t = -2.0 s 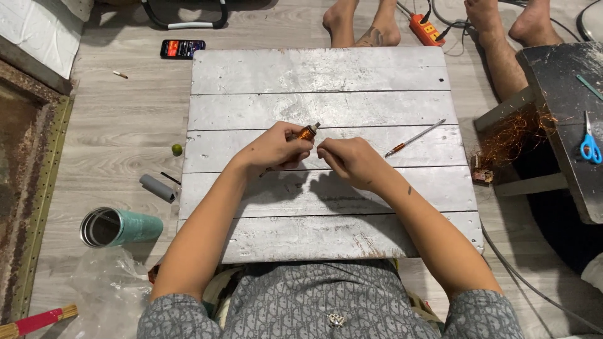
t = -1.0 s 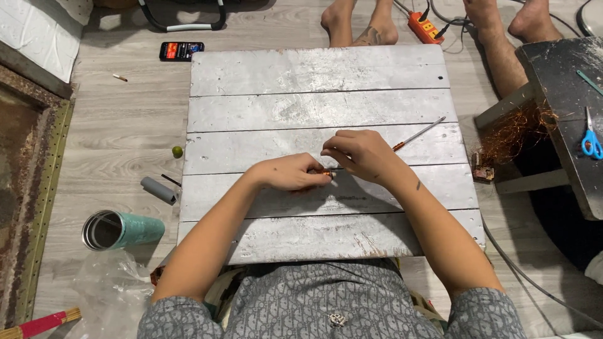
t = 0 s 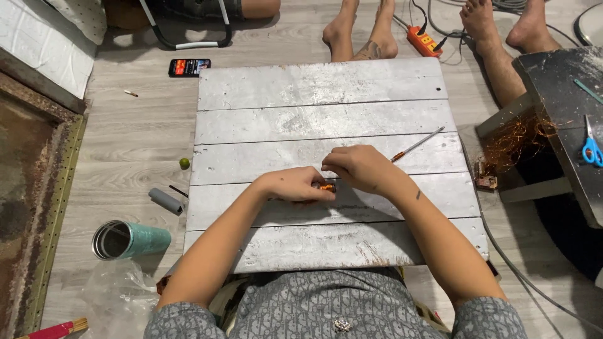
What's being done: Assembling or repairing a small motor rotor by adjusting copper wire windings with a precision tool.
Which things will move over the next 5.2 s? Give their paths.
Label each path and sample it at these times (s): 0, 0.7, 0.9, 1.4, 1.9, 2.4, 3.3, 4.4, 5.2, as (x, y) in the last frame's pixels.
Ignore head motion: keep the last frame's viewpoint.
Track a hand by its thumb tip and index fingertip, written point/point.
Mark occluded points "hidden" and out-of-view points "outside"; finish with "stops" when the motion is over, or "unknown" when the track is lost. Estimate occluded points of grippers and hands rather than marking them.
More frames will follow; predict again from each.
thick copper-wound rotor shaft: (315, 187) (302, 179) (314, 181) (299, 160) (312, 178) (303, 154) (304, 160) (306, 168) (309, 180)
left hand: (331, 199)/(311, 203) (321, 187)/(304, 196) (332, 190)/(312, 199) (314, 147)/(306, 165) (328, 186)/(308, 197) (320, 148)/(307, 166) (325, 153)/(306, 173) (328, 183)/(316, 182) (326, 192)/(304, 197)
right hand: (330, 165)/(325, 165) (332, 161)/(326, 170) (332, 166)/(337, 171) (328, 162)/(330, 176) (332, 166)/(327, 172) (328, 167)/(323, 175) (330, 170)/(329, 188) (328, 171)/(327, 178) (332, 168)/(326, 171)

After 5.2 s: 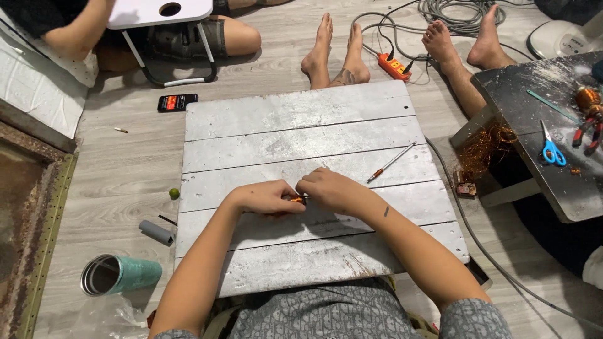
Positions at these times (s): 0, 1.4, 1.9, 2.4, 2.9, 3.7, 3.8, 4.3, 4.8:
thick copper-wound rotor shaft: (286, 201) (276, 169) (280, 182) (287, 181) (284, 176) (294, 183) (288, 177) (284, 171) (256, 161)
thin metal rod with small copper coil: (392, 162) (392, 162) (392, 162) (392, 162) (392, 162) (392, 162) (392, 162) (392, 162) (314, 154)
left hand: (304, 210)/(284, 217) (281, 146)/(283, 164) (297, 162)/(288, 183) (304, 188)/(288, 195) (297, 156)/(291, 179) (303, 188)/(296, 186) (304, 186)/(291, 184) (304, 169)/(290, 190) (257, 134)/(263, 152)
right hand: (308, 187)/(303, 191) (303, 175)/(296, 168) (308, 176)/(304, 180) (306, 177)/(307, 182) (310, 170)/(307, 172) (306, 173)/(309, 176) (306, 177)/(308, 181) (307, 178)/(307, 179) (317, 158)/(311, 153)

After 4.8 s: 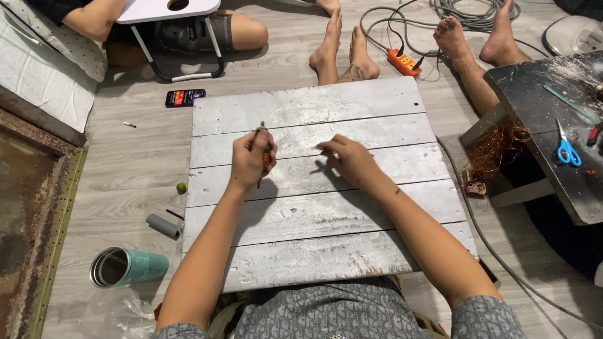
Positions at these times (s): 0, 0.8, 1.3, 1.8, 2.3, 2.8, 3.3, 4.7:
thick copper-wound rotor shaft: (265, 156) (213, 140) (203, 141) (196, 141) (198, 142) (202, 141) (208, 140) (292, 167)
thin metal rod with small copper coil: (325, 150) (358, 130) (357, 136) (363, 133) (379, 122) (392, 116) (401, 116) (406, 136)
left hand: (266, 128)/(271, 147) (194, 114)/(211, 124) (180, 115)/(198, 124) (173, 117)/(190, 125) (175, 117)/(192, 125) (181, 114)/(197, 124) (192, 114)/(207, 125) (313, 166)/(299, 184)
right hand: (325, 154)/(319, 148) (353, 124)/(357, 123) (354, 123)/(355, 136) (363, 122)/(359, 131) (372, 115)/(376, 113) (383, 110)/(391, 110) (399, 108)/(402, 108) (317, 171)/(321, 173)

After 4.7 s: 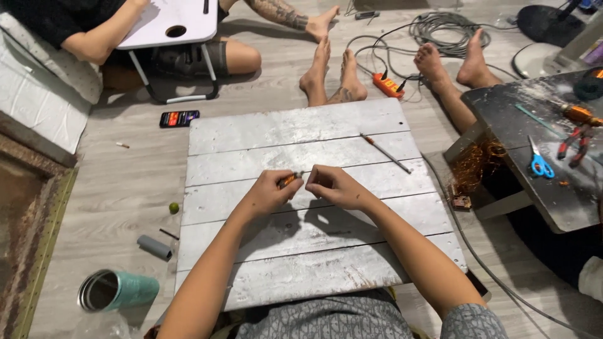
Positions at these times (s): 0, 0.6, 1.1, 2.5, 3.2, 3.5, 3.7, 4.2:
thick copper-wound rotor shaft: (284, 183) (299, 196) (288, 183) (292, 189) (287, 184) (293, 197) (297, 205) (287, 193)
left hand: (304, 182)/(290, 199) (312, 202)/(304, 207) (305, 188)/(296, 200) (308, 193)/(297, 206) (301, 176)/(296, 196) (315, 196)/(301, 213) (317, 210)/(302, 222) (301, 188)/(292, 208)

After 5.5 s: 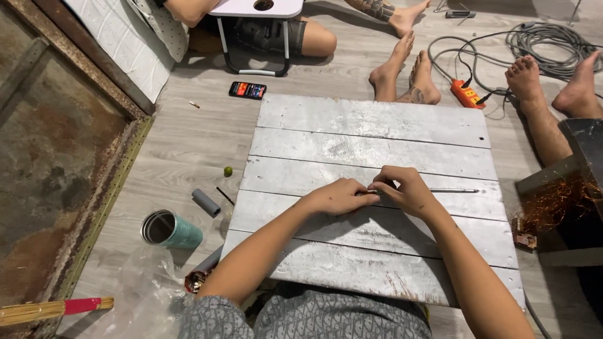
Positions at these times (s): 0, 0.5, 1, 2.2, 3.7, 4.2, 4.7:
thick copper-wound rotor shaft: (359, 193) (353, 191) (353, 193) (354, 177) (348, 173) (344, 166) (328, 158)
thin metal rod with small copper coil: (443, 191) (443, 191) (443, 191) (443, 191) (443, 191) (392, 189) (394, 160)
left hand: (375, 200)/(359, 214) (370, 180)/(355, 203) (371, 180)/(357, 201) (357, 159)/(357, 182) (369, 171)/(351, 188) (362, 159)/(353, 180) (331, 132)/(337, 150)
right hand: (373, 183)/(374, 187) (380, 182)/(379, 186) (449, 104)/(498, 55) (373, 177)/(369, 185) (366, 182)/(367, 177) (363, 193)/(359, 174) (383, 162)/(381, 149)

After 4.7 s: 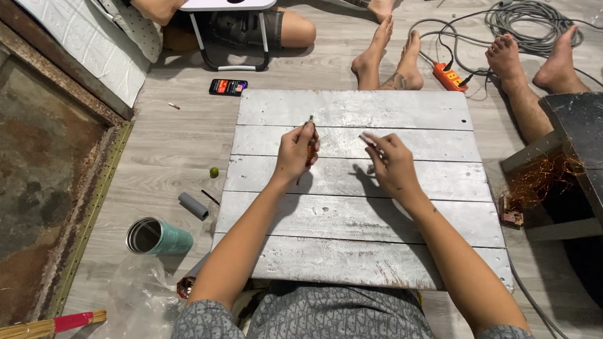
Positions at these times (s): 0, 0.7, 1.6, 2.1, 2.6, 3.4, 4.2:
thick copper-wound rotor shaft: (309, 150) (269, 132) (327, 155) (335, 156) (341, 170) (336, 170) (327, 167)
thin metal rod with small copper coil: (375, 147) (394, 147) (425, 147) (436, 157) stops
left hand: (310, 122)/(318, 140) (255, 106)/(270, 118) (328, 131)/(332, 150) (354, 149)/(341, 170) (358, 172)/(342, 185) (353, 175)/(334, 183) (342, 150)/(335, 168)
right hand: (366, 149)/(363, 135) (386, 146)/(383, 132) (417, 139)/(427, 140) (358, 165)/(355, 154) (365, 172)/(357, 172) (355, 171)/(350, 168) (362, 167)/(351, 164)

